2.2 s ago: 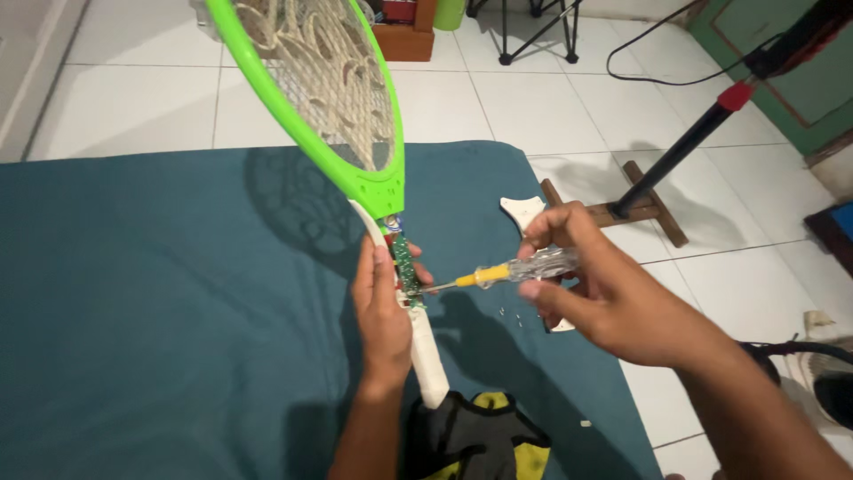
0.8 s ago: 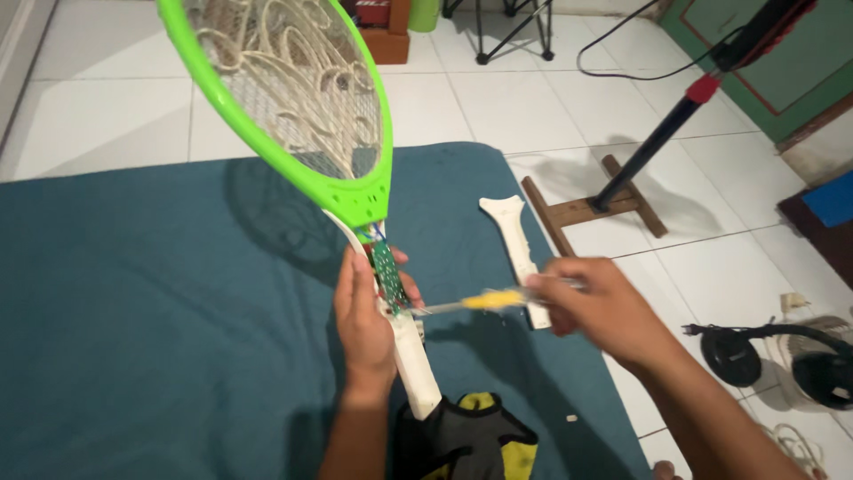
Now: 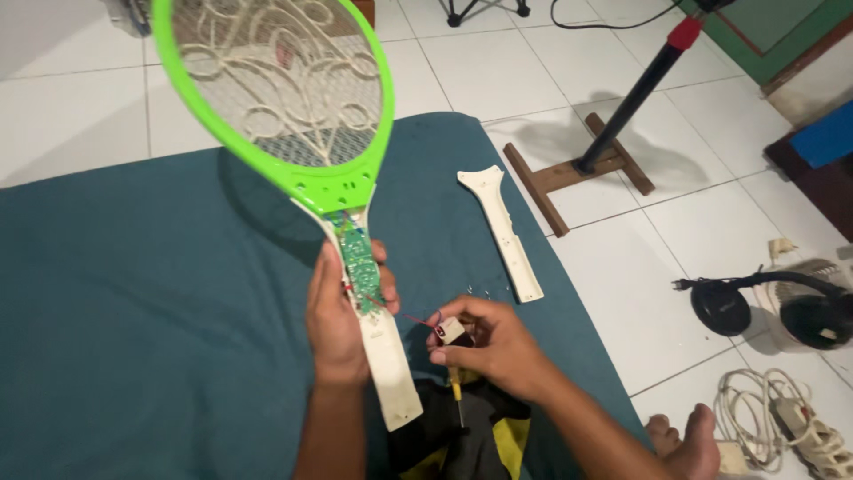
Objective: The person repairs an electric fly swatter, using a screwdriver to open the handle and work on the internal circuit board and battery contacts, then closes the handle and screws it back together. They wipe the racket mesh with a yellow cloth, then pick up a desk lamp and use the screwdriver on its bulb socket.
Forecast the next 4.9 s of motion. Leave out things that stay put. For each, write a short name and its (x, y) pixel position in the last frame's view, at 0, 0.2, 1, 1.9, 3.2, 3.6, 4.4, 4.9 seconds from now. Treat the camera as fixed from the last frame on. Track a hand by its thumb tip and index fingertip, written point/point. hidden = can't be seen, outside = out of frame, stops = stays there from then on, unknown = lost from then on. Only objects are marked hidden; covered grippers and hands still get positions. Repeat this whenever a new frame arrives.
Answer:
green electric fly swatter: (333, 189) (337, 187) (323, 185) (323, 186) (313, 198) (318, 201) (331, 193) (343, 193)
black battery with white tape: (456, 333) (462, 332) (481, 325) (478, 323) (421, 382) (421, 388) (435, 384) (437, 389)
left hand: (321, 245)/(366, 245) (326, 249)/(370, 244) (311, 252)/(355, 220) (311, 252)/(358, 233) (313, 254)/(358, 245) (370, 249)/(365, 237) (403, 257)/(385, 241) (404, 264)/(382, 228)
right hand: (438, 358)/(434, 327) (446, 354)/(444, 320) (453, 339)/(464, 307) (459, 338)/(465, 300) (422, 385)/(419, 363) (397, 350)/(407, 330) (425, 325)/(425, 326) (422, 337)/(433, 316)

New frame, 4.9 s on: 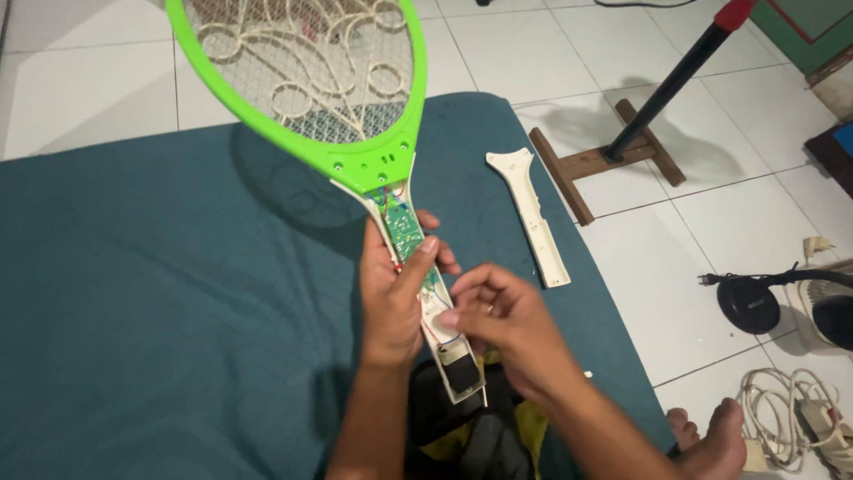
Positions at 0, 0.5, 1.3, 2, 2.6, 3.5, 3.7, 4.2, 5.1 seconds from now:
green electric fly swatter: (373, 168) (363, 173) (381, 170) (354, 172) (341, 184) (347, 177) stops
black battery with white tape: (460, 368) (454, 361) (466, 360) (449, 318) (431, 316) (441, 319) stops
left hand: (432, 242)/(411, 205) (418, 234)/(400, 206) (440, 233)/(423, 214) (418, 226)/(399, 207) (396, 229)/(378, 201) (397, 223)/(391, 209) (399, 222)/(394, 208) (400, 223)/(396, 209) (387, 228)/(387, 199)
right hand: (446, 317)/(457, 297) (457, 392)/(447, 345) (459, 375)/(449, 332) (449, 347)/(467, 308) (441, 350)/(445, 317) (468, 337)/(454, 309) (468, 332)/(457, 312) (451, 350)/(451, 321) (446, 360)/(449, 336)

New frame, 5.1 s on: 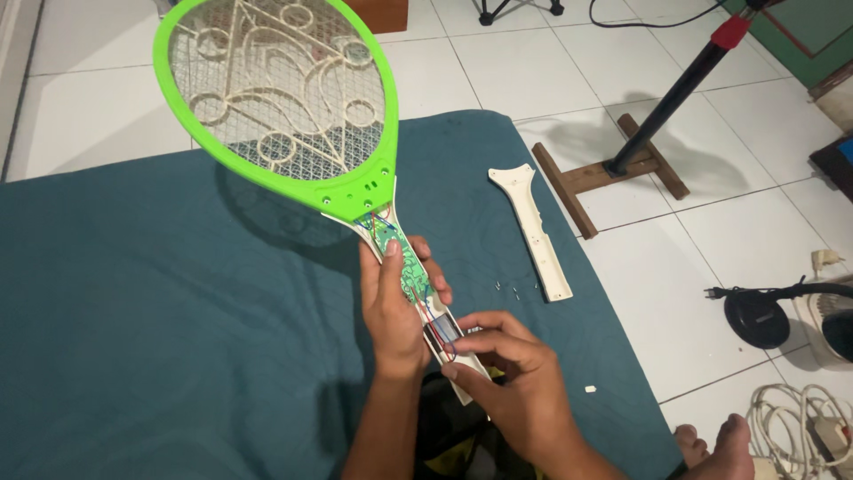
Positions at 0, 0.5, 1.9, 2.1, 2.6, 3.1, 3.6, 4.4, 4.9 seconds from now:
green electric fly swatter: (359, 196) (364, 198) (390, 190) (384, 196) (379, 197) (388, 198) (387, 200) (382, 193) (374, 200)
black battery with white tape: (445, 333) (453, 330) (459, 354) (457, 356) (447, 346) (455, 351) (452, 364) (480, 368) (481, 348)
left hand: (392, 243)/(392, 214) (380, 245)/(399, 224) (379, 251)/(418, 231) (374, 245)/(436, 253) (364, 248)/(427, 256) (368, 248)/(434, 257) (393, 243)/(416, 232) (444, 278)/(417, 230) (453, 280)/(408, 228)
right hand: (450, 373)/(453, 350) (460, 358)/(470, 323) (444, 342)/(457, 323) (451, 359)/(453, 333) (454, 369)/(452, 322) (460, 379)/(454, 324) (438, 335)/(440, 323) (457, 374)/(473, 345) (445, 338)/(459, 319)

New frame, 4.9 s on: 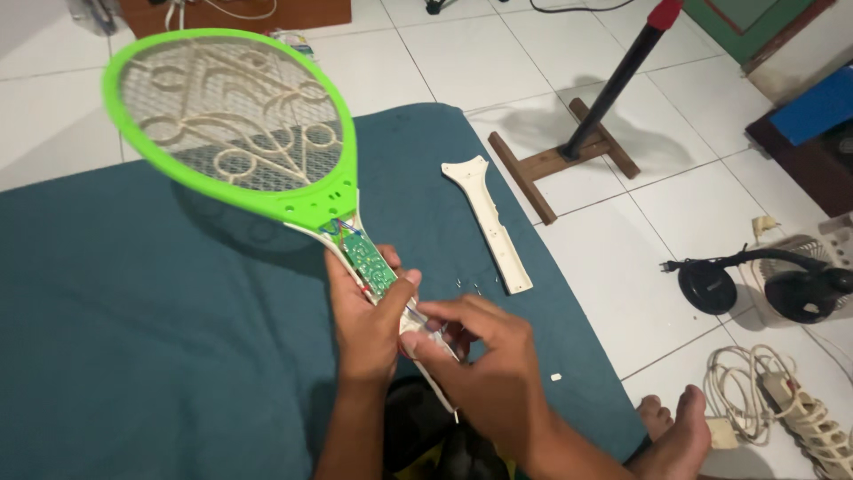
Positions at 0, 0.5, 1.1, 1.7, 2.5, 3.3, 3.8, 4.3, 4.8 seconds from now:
green electric fly swatter: (323, 204) (325, 204) (341, 197) (337, 193) (346, 189) (368, 193) (332, 195) (338, 197) (345, 184)
black battery with white tape: (444, 348) (445, 377) (439, 386) (443, 385) (457, 380) (460, 372) (421, 371) (437, 363) hidden
white handle cover: (489, 224) (489, 224) (489, 224) (489, 224) (489, 224) (486, 217) (440, 267) (413, 289) (410, 274)
left hand: (412, 280)/(362, 231) (415, 272)/(368, 236) (414, 303)/(374, 233) (387, 260)/(375, 233) (433, 292)/(388, 223) (435, 300)/(396, 219) (380, 261)/(367, 218) (349, 263)/(360, 221) (358, 264)/(373, 226)
right hand: (407, 342)/(420, 321) (425, 336)/(428, 328) (417, 337)/(420, 328) (414, 337)/(411, 318) (432, 321)/(422, 323) (495, 264)/(513, 241) (468, 338)/(474, 295) (456, 334)/(448, 313) (434, 339)/(443, 299)

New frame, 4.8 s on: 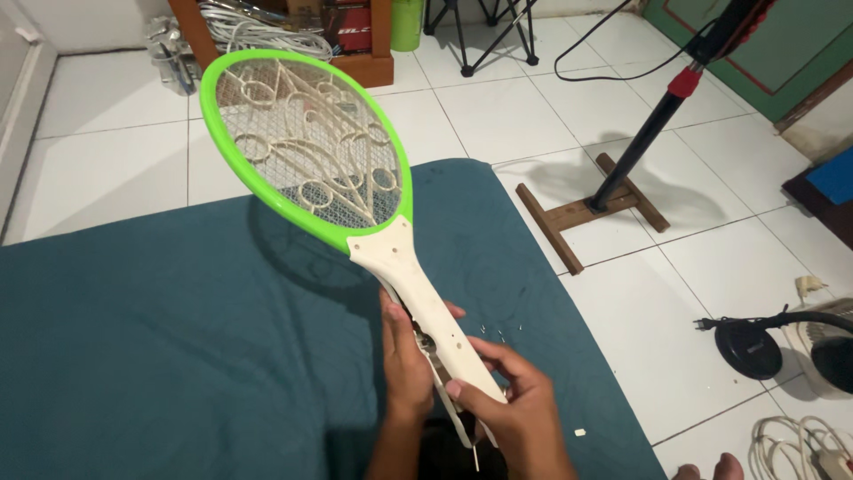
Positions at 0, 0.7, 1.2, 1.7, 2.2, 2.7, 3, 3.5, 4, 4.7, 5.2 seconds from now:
green electric fly swatter: (380, 232) (376, 230) (386, 233) (376, 231) (360, 230) (289, 215) (321, 216) (398, 237) (376, 245) (389, 241) (389, 240)
black battery with white tape: hidden hidden hidden (444, 418) (420, 419) (347, 430) (376, 428) (466, 432) hidden hidden hidden
white handle cover: (436, 320) (433, 322) (445, 324) (520, 295) (424, 278) stops
yellow and grey cloth: (457, 453) (457, 453) (457, 453) (457, 453) outside outside (347, 443) stops
yellow oval button: hidden hidden hidden hidden hidden hidden outside outside (440, 339) stops
left hand: (387, 307)/(403, 272) (391, 301)/(396, 260) (406, 294)/(398, 253) (366, 288)/(397, 260) (347, 288)/(377, 263) (273, 283)/(316, 277) (312, 280)/(334, 247) (387, 300)/(407, 265) (396, 299)/(381, 262) (411, 299)/(390, 259) (415, 300)/(386, 258)
right hand: (457, 386)/(466, 346) (449, 386)/(450, 356) (471, 376)/(457, 355) (526, 338)/(518, 325) outside/(525, 479) outside outside outside (449, 340)/(445, 334) (450, 335)/(446, 326) (448, 335)/(441, 326)

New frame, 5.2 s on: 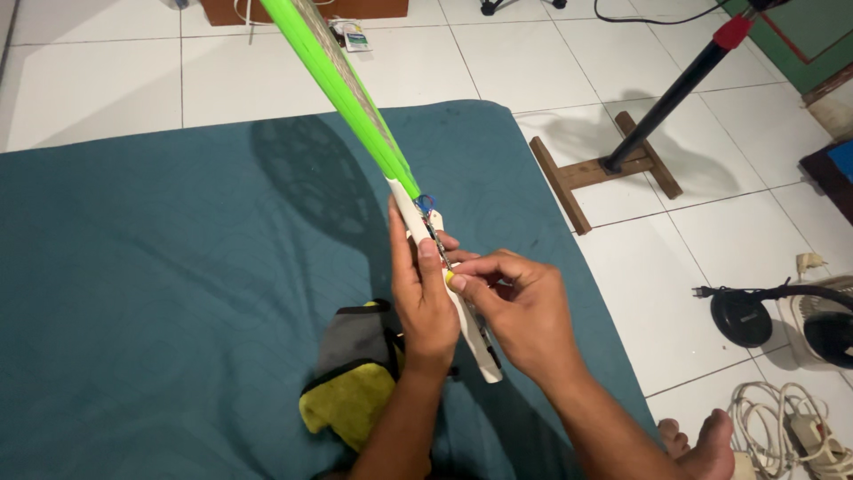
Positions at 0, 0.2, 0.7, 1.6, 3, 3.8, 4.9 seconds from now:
green electric fly swatter: (403, 179) (395, 179) (400, 178) (394, 176) (416, 172) (434, 173) (450, 173)
black battery with white tape: hidden hidden hidden (484, 361) hidden (496, 372) (489, 382)
yellow oval button: (450, 277) (446, 278) (447, 283) (436, 281) (459, 282) (462, 286) (465, 292)
small white plastic piece: (578, 383) (578, 383) (578, 383) (578, 383) (462, 249) (489, 266) (485, 268)
left hand: (426, 243)/(397, 198) (421, 245)/(393, 202) (421, 243)/(395, 197) (398, 238)/(396, 198) (429, 240)/(412, 194) (436, 240)/(430, 194) (441, 242)/(441, 197)
right hand: (457, 281)/(450, 272) (456, 282)/(452, 273) (455, 295)/(447, 277) (548, 287)/(542, 281) (472, 255)/(467, 243) (499, 275)/(495, 260) (501, 272)/(487, 257)

